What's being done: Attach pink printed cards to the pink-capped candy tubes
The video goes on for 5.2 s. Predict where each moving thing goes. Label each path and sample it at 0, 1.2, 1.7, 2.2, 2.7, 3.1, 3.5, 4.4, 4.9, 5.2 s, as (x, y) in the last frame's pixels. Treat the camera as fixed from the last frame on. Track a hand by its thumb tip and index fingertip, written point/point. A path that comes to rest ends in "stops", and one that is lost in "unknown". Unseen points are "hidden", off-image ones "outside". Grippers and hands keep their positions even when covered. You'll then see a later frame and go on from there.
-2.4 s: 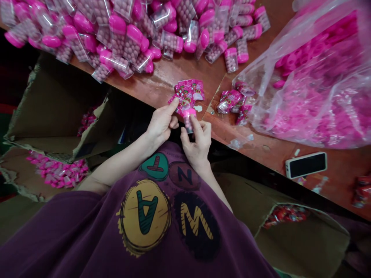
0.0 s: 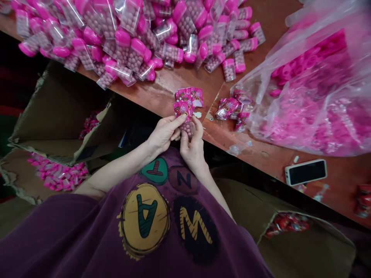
pink-capped candy tube: (185, 124) (184, 124) (185, 127) (185, 125) (184, 126) (183, 125) (184, 125) (189, 121) (239, 111) hidden
pink printed card: (181, 110) (179, 110) (180, 113) (180, 111) (177, 114) (180, 116) (182, 115) (187, 116) (239, 108) hidden
left hand: (188, 111)/(183, 124) (178, 109)/(178, 120) (188, 119)/(183, 127) (185, 113)/(181, 126) (188, 116)/(183, 127) (190, 122)/(186, 132) (188, 116)/(183, 128) (193, 117)/(189, 130) (197, 125)/(196, 129) (190, 114)/(193, 114)
right hand: (183, 132)/(191, 115) (187, 127)/(189, 120) (184, 131)/(191, 121) (185, 130)/(191, 120) (183, 131)/(190, 121) (181, 131)/(190, 119) (182, 128)/(189, 120) (189, 126)/(194, 119) (234, 118)/(252, 112) (213, 102)/(213, 93)

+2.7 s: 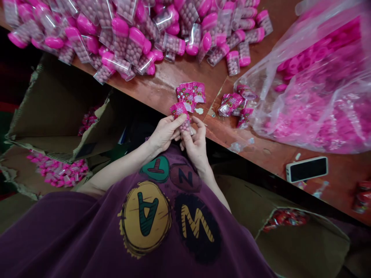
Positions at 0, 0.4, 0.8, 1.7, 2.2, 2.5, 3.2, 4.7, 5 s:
pink-capped candy tube: (185, 124) (185, 122) (186, 122) (191, 118) (243, 108) hidden hidden hidden hidden
pink printed card: (179, 111) (181, 113) (184, 112) (189, 113) (242, 105) hidden hidden hidden hidden
pink-capped candy tube: (174, 45) (174, 45) (174, 45) (174, 45) (174, 45) (174, 45) (174, 45) (199, 97) (204, 107)
pink printed card: hidden hidden hidden hidden hidden hidden (192, 84) (168, 84) (181, 91)
left hand: (190, 113)/(184, 124) (192, 120)/(187, 130) (190, 113)/(185, 125) (195, 114)/(191, 128) (199, 122)/(198, 126) (192, 110)/(195, 111) (197, 86)/(196, 92) (174, 83)/(169, 93) (188, 90)/(182, 101)
right hand: (184, 129)/(192, 118) (183, 128)/(191, 116) (183, 126)/(191, 117) (190, 123)/(196, 116) (237, 114)/(256, 108) (217, 98)/(217, 89) (201, 87)/(195, 82) (205, 84)/(199, 79) (206, 95)/(203, 102)

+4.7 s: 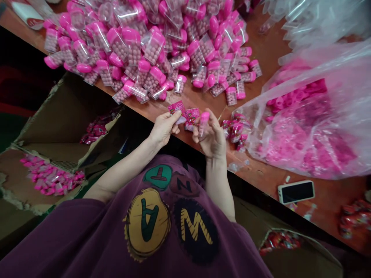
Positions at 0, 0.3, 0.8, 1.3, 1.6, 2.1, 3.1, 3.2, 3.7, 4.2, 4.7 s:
pink-capped candy tube: (203, 125) (207, 133) (210, 141) (213, 135) (212, 135) (212, 136) (201, 144) (200, 144) (200, 145) (200, 144) (196, 145)
pink printed card: (177, 110) (188, 118) (196, 125) (196, 127) (197, 128) (195, 131) stops
left hand: (182, 109)/(177, 118) (194, 117)/(188, 126) (198, 123)/(194, 132) (200, 129)/(196, 137) (199, 131)/(193, 139) (200, 129)/(195, 138) (195, 122)/(190, 136) (196, 122)/(190, 136) (196, 123)/(191, 137) (197, 124)/(191, 139) (203, 133)/(193, 143)
right hand: (210, 117)/(204, 109) (210, 126)/(206, 128) (209, 135)/(208, 130) (201, 134)/(212, 123) (200, 134)/(207, 124) (200, 132)/(207, 127) unknown

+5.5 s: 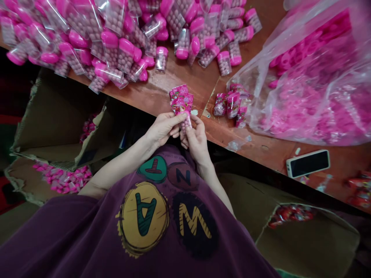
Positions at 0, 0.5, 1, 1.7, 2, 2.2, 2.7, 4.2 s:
pink printed card: (182, 106) (183, 105) (183, 107) (183, 111) (183, 114) (183, 113) (182, 114) (178, 115)
left hand: (190, 111)/(183, 122) (189, 111)/(186, 121) (191, 114)/(187, 123) (191, 114)/(185, 125) (191, 119)/(186, 127) (192, 116)/(186, 127) (187, 111)/(181, 125) (185, 118)/(180, 127)

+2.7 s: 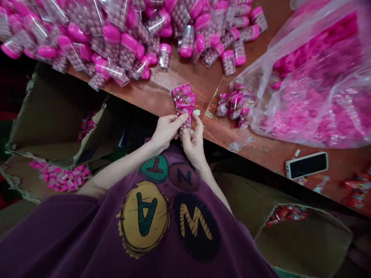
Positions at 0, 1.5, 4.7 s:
pink-capped candy tube: (165, 56) (165, 56) (176, 63)
left hand: (190, 111)/(183, 125) (187, 118)/(182, 127) (178, 67)/(177, 68)

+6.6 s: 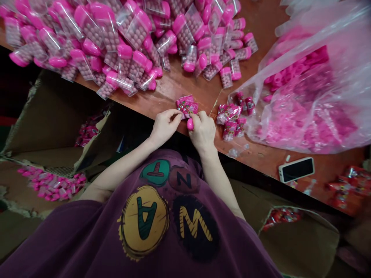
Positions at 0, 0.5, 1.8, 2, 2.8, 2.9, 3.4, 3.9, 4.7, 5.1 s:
pink-capped candy tube: (191, 124) (191, 127) (213, 139) (201, 140) (206, 137) (207, 138) (203, 141) (195, 137) stops
pink printed card: hidden (186, 109) (188, 115) (193, 120) (190, 124) (191, 124) (188, 122) (188, 123) (183, 123) (184, 124)
left hand: (180, 115)/(184, 116) (183, 112)/(183, 121) (185, 104)/(180, 112) (200, 117)/(189, 130) (199, 123)/(188, 134) (198, 122)/(189, 134) (190, 113)/(179, 128) (189, 115)/(183, 131) (192, 119)/(183, 133) (191, 116)/(185, 131)
right hand: (191, 120)/(188, 114) (186, 120)/(185, 121) (210, 130)/(208, 124) (200, 132)/(196, 125) (197, 127)/(194, 134) (197, 127)/(194, 134) (203, 131)/(195, 132) (200, 132)/(194, 127) (191, 136)/(192, 123) (196, 136)/(195, 123)

